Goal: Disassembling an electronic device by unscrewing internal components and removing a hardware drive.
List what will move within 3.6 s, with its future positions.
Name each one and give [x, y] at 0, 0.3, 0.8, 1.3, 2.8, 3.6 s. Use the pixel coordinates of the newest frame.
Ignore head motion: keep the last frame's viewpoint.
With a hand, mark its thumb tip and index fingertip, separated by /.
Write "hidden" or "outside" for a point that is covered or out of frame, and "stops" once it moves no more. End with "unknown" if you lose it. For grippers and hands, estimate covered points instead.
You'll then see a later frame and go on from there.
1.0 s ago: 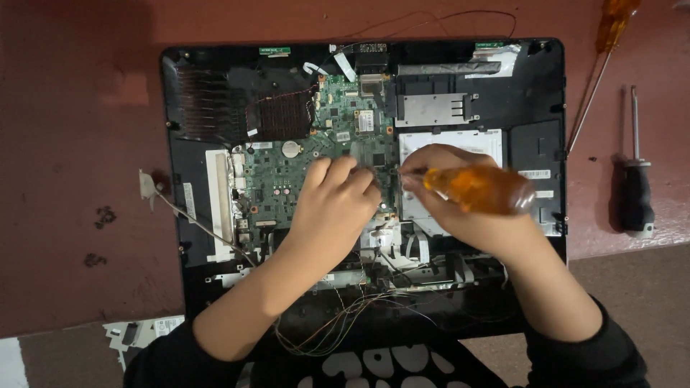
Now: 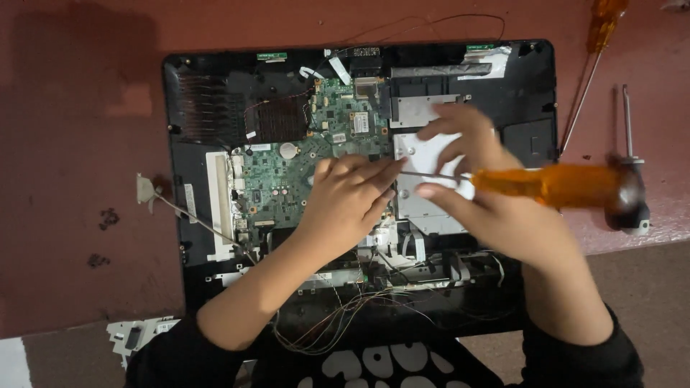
orange-handled screwdriver: [523, 184] [495, 212] [484, 172] [518, 175] [524, 105] [460, 145]
left hand: [391, 193]/[402, 160] [392, 192]/[405, 164] [390, 191]/[399, 182] [371, 180]/[392, 165] stops
right hand: [416, 187]/[435, 116] [410, 194]/[421, 152] [451, 189]/[506, 163] [514, 162]/[613, 167] [483, 124]/[600, 34] [429, 149]/[507, 144]

